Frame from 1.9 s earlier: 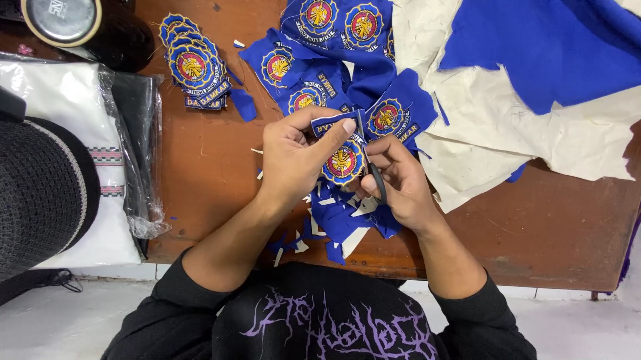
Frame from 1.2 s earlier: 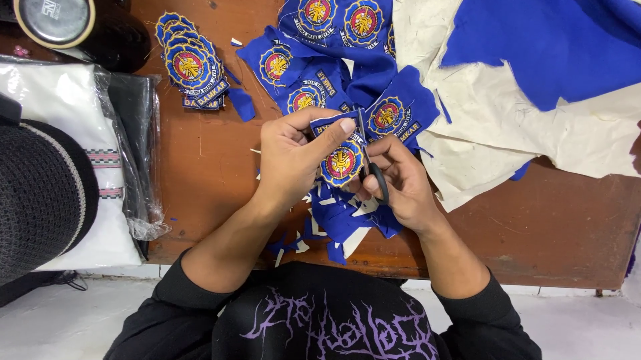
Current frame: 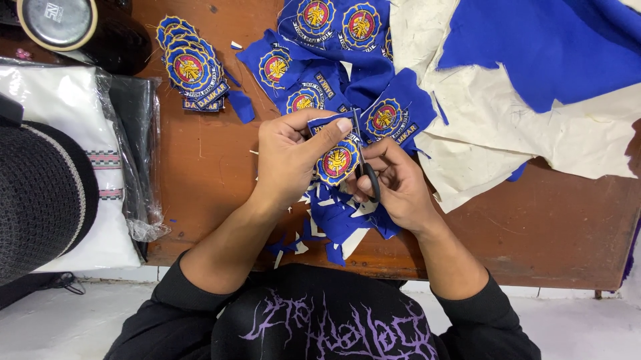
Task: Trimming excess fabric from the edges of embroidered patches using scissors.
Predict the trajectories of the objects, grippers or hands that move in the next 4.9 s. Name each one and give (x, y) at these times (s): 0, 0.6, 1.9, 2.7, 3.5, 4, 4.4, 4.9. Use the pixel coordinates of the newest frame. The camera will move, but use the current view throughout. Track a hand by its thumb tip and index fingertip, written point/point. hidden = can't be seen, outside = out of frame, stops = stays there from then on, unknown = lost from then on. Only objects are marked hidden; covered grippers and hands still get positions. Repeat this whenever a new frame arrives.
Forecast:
black-handled scissors: (363, 158) (363, 153) (414, 128) (417, 128) (416, 131) (424, 132) (426, 148) (425, 140)
blue embroidered DAMKAR patch: (335, 150) (335, 152) (352, 157) (354, 153) (351, 152) (356, 157) (359, 169) (362, 158)
left hand: (346, 122)/(346, 120) (348, 124)/(345, 119) (365, 141)/(372, 147) (373, 156)/(368, 144) (374, 155)/(367, 143) (380, 157)/(359, 169) (387, 176)/(383, 162) (384, 167)/(362, 179)
right hand: (358, 180)/(356, 158) (356, 175)/(357, 153) (385, 147)/(407, 118) (386, 143)/(414, 120) (385, 142)/(414, 120) (391, 146)/(422, 131) (394, 155)/(426, 142) (399, 154)/(414, 138)

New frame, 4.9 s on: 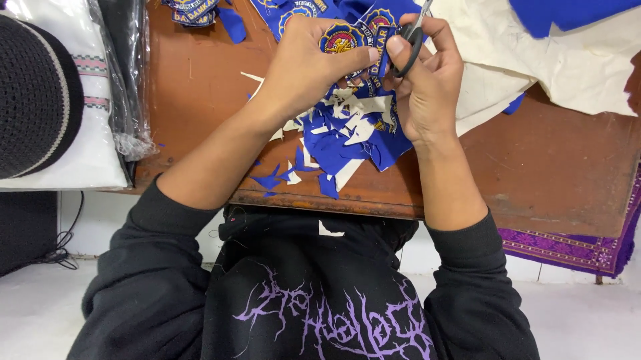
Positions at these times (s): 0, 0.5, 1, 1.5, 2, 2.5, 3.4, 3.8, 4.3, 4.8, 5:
black-handled scissors: (418, 24) (411, 15) (440, 13) (365, 67) (362, 79) (364, 83) (364, 92) stops
blue embroidered DAMKAR patch: (353, 47) (337, 53) (334, 45) (311, 15) (314, 28) (308, 31) (318, 40) stops
left hand: (375, 52)/(352, 66) (360, 49)/(352, 65) (359, 42)/(349, 63) (335, 15)/(326, 29) (343, 30)/(335, 42) (339, 31)/(330, 39) (345, 41)/(339, 46) (349, 39)/(343, 45) (355, 39)/(345, 43) stops
right hand: (390, 41)/(407, 27) (381, 43)/(398, 22) (412, 24)/(429, 14) (359, 89)/(355, 69) (353, 108)/(353, 79) (359, 107)/(352, 85) (352, 115)/(354, 93) (354, 115)/(358, 95) stops

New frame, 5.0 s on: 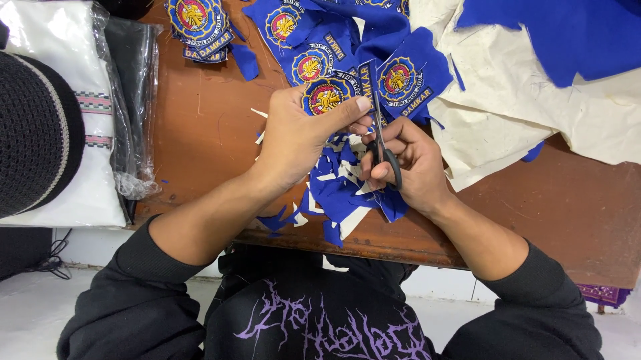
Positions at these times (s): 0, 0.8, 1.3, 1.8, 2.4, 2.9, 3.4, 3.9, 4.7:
blue embroidered DAMKAR patch: (337, 96) (336, 97) (334, 101) (335, 101) (336, 102) (335, 102) (337, 105) (336, 105) (343, 113)
left hand: (378, 102)/(366, 100) (374, 100)/(366, 102) (362, 100)/(356, 102) (363, 101)/(357, 107) (367, 104)/(361, 110) (366, 102)/(361, 105) (368, 105)/(363, 108) (367, 104)/(361, 112) (373, 112)/(366, 119)

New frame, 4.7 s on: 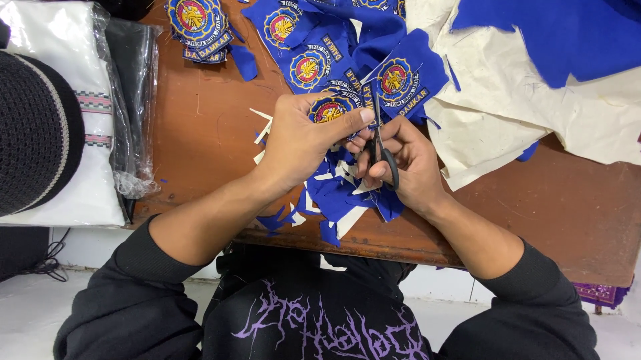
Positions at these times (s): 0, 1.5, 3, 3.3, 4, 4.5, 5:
blue embroidered DAMKAR patch: (342, 111) (345, 119) (345, 122) (345, 123) stops
left hand: (371, 110)/(363, 118) (372, 112)/(367, 112) (368, 108)/(366, 106) (368, 106)/(367, 105) (370, 111)/(370, 111) stops

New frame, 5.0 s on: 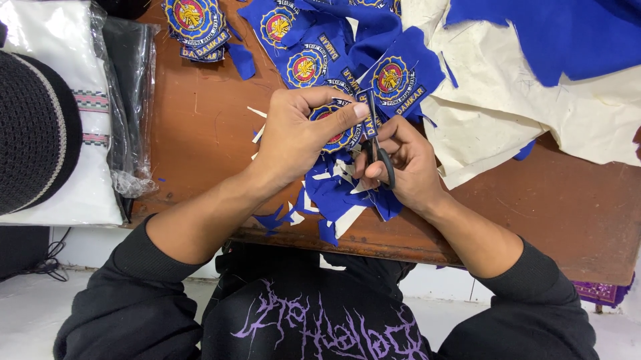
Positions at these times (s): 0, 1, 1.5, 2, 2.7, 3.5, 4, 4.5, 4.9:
blue embroidered DAMKAR patch: (343, 124) (342, 125) (343, 131) (343, 132) (342, 133) (343, 134) (345, 136) (346, 137) (348, 143)
left hand: (365, 105)/(365, 107) (361, 103)/(360, 103) (363, 107)/(363, 109) (360, 106)/(362, 107) (362, 110)/(362, 112) (359, 109)/(365, 114) (360, 108)/(366, 112) (360, 110)/(366, 115) (364, 114)/(370, 121)

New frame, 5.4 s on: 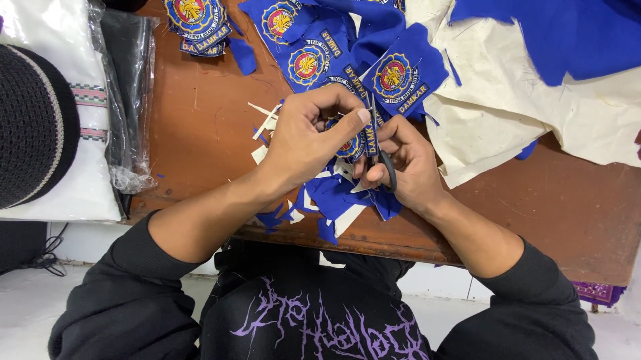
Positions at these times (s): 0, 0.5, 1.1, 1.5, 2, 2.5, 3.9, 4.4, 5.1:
black-handled scissors: (377, 142) (373, 144) (375, 144) (376, 146) (377, 140) (405, 117) (395, 134) (429, 119) (435, 117)
blue embroidered DAMKAR patch: (351, 138) (346, 141) (345, 143) (346, 147) (347, 146) (353, 132) (354, 149) (378, 135) (362, 121)
left hand: (364, 111)/(367, 116) (361, 111)/(363, 113) (363, 111)/(364, 115) (368, 115)/(368, 121) (367, 116)/(368, 121) (362, 98)/(364, 95) (321, 65)/(337, 74) (387, 141)/(352, 149) (390, 141)/(382, 123)
right hand: (364, 174)/(369, 142) (357, 174)/(368, 143) (360, 174)/(370, 143) (361, 178)/(367, 142) (357, 175)/(370, 140) (373, 133)/(397, 102) (368, 143)/(392, 121) (390, 130)/(416, 113) (389, 131)/(412, 111)

